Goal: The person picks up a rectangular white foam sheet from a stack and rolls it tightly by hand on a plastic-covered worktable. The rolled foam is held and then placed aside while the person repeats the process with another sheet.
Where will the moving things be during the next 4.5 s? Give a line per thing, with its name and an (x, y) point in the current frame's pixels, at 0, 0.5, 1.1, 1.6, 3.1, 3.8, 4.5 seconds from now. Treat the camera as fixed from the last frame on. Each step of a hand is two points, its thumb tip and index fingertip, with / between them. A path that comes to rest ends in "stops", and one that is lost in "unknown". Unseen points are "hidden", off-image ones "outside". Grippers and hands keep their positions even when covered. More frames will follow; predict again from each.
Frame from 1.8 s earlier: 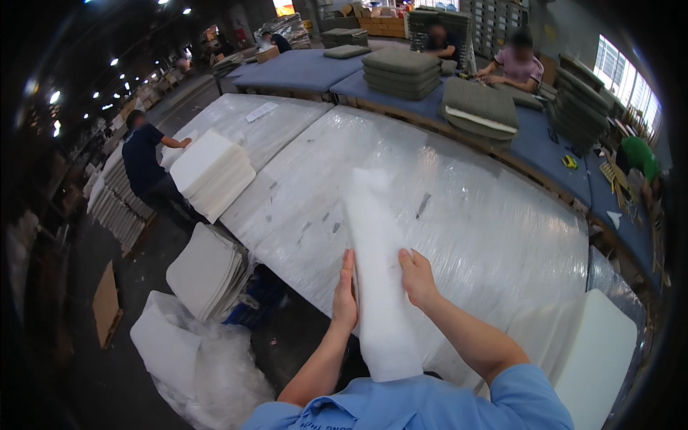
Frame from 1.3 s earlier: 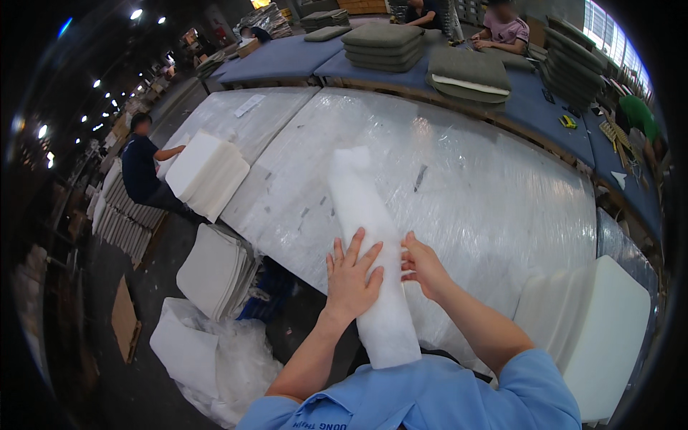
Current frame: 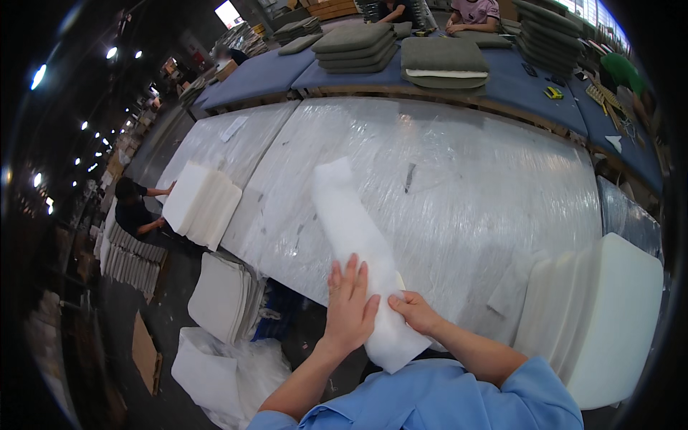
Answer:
white foam pad wrapped in batting: (368, 261) (368, 260) (363, 265) (353, 272) (357, 278) stops
left hand: (374, 298)/(363, 266) (383, 295)/(372, 259) (369, 286)/(338, 250) (354, 288)/(337, 253) (351, 285)/(340, 255) (331, 231)/(323, 207) (332, 232)/(323, 211)
right hand: (388, 298)/(379, 304) (378, 254)/(374, 272) (367, 267)/(373, 279) (357, 269)/(362, 276) (330, 222)/(333, 232) (353, 233)/(356, 243) (328, 206)/(332, 219)

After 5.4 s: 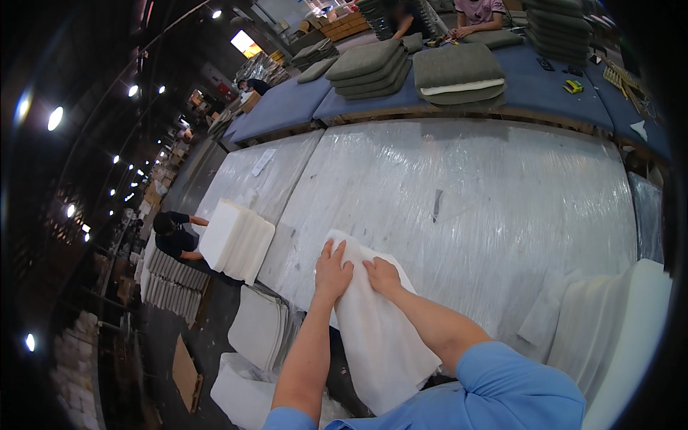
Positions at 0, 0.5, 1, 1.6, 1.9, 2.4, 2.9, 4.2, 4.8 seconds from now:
left hand: (348, 262)/(342, 241) (343, 253)/(340, 242) (336, 248)/(338, 240) (339, 246)/(338, 240) (325, 249)/(316, 239) (376, 364)/(355, 339) (389, 367)/(385, 344) (343, 283)/(325, 266) (355, 237)/(352, 227)
right hand: (363, 261)/(371, 267) (365, 265)/(372, 266) (357, 274)/(366, 268) (385, 292)/(396, 281) (388, 318)/(397, 314) (388, 358)/(399, 337) (414, 322)/(411, 309) (375, 259)/(374, 255) (358, 236)/(363, 234)

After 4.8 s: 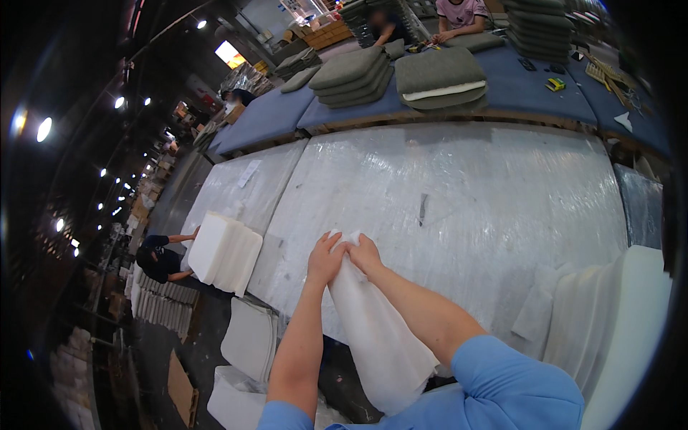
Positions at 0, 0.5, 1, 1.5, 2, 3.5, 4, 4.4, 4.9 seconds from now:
white foam pad wrapped in batting: (376, 322) (376, 326) (378, 330) (389, 316) (384, 336) (370, 335) (363, 329) (366, 334) (379, 338)
left hand: (343, 244)/(340, 234) (341, 245)/(342, 237) (334, 248)/(334, 238) (384, 345)/(388, 336) (332, 307)/(359, 291) (325, 303)/(337, 281) (342, 288)/(364, 286) (350, 285)/(360, 295) (348, 280)/(356, 291)
right hand: (346, 242)/(351, 240) (381, 259)/(385, 255) (414, 315)/(416, 311) (428, 361)/(423, 340) (389, 312)/(386, 311) (305, 298)/(342, 289) (328, 294)/(351, 286) (334, 288)/(358, 305) (336, 288)/(368, 298)

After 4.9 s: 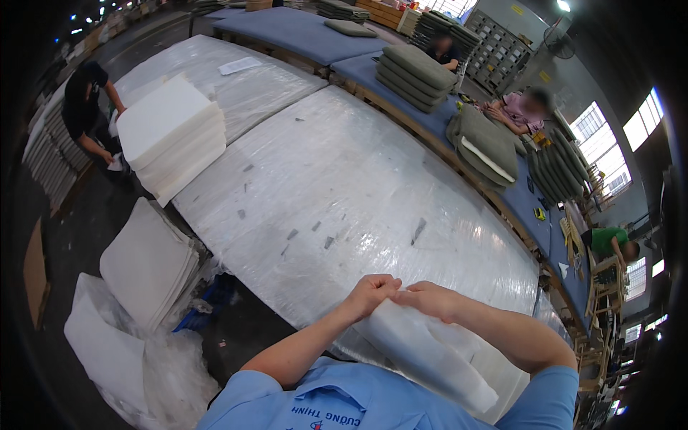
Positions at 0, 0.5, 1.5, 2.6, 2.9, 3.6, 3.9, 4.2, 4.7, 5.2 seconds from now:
white foam pad wrapped in batting: (425, 349) (429, 352) (408, 350) (435, 364) (438, 363) (431, 365) (430, 369) (427, 365) stops
left hand: (398, 281)/(400, 295) (402, 319)/(387, 281) (351, 309)/(349, 274) (402, 331)/(414, 321) (401, 323)/(410, 319) (400, 305)/(396, 310) (398, 302)/(402, 298) (388, 306)/(399, 274) (393, 339)/(380, 287) (401, 337)/(395, 287)
right hand: (394, 287)/(401, 304) (389, 295)/(385, 306) (390, 306)/(387, 308) (430, 333)/(423, 336) (439, 330)/(443, 324) (408, 318)/(405, 332) (395, 321)/(397, 327) (395, 316)/(390, 325) (387, 313)/(400, 311) (387, 298)/(381, 302)

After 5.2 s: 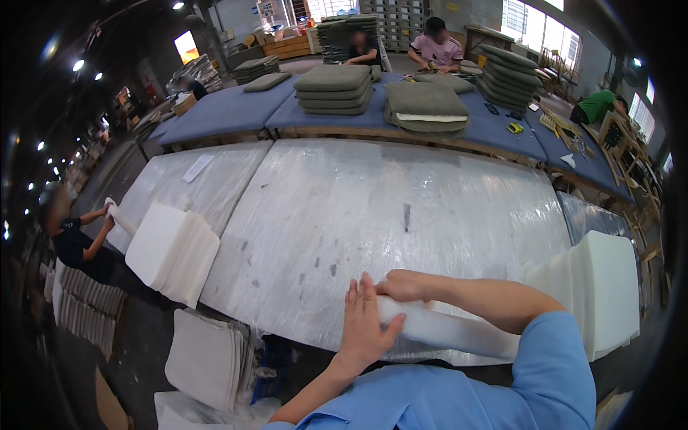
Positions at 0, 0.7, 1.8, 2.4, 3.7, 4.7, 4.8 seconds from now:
white foam pad wrapped in batting: (443, 328) (451, 326) (456, 334) (455, 333) (451, 316) (463, 310) (462, 310)
left hand: (399, 316)/(367, 278) (412, 316)/(411, 284) (415, 306)/(408, 308) (409, 289)/(411, 277) (480, 324)/(476, 286) (490, 310)/(485, 306) (490, 310)/(484, 307)
right hand: (372, 290)/(377, 296) (390, 291)/(383, 298) (426, 311)/(439, 321) (412, 303)/(422, 307) (453, 306)/(448, 306) (511, 318)/(519, 313) (510, 316)/(518, 312)

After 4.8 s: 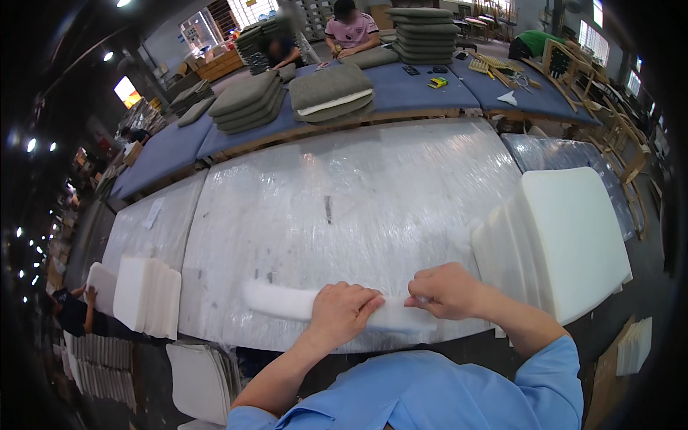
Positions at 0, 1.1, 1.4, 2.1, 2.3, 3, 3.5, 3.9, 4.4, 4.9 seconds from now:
white foam pad wrapped in batting: (344, 306) (342, 309) (331, 305) (338, 312) (328, 317) (331, 323) (319, 324) (311, 329) (328, 339) (327, 335)
left hand: (380, 301)/(378, 297) (413, 313)/(398, 293) (406, 299)/(399, 279) (308, 291)/(299, 258) (263, 305)/(247, 280) (267, 305)/(244, 287) (260, 303)/(249, 283) (274, 321)/(238, 299) (274, 319)/(255, 297) (273, 318)/(269, 301)
right hand: (407, 305)/(424, 297) (404, 277)/(407, 280) (405, 278)/(411, 280) (339, 295)/(349, 295) (326, 274)/(337, 277) (281, 303)/(296, 306) (274, 299)/(294, 308) (265, 309)/(285, 295) (288, 302)/(306, 307) (306, 319)/(328, 319)

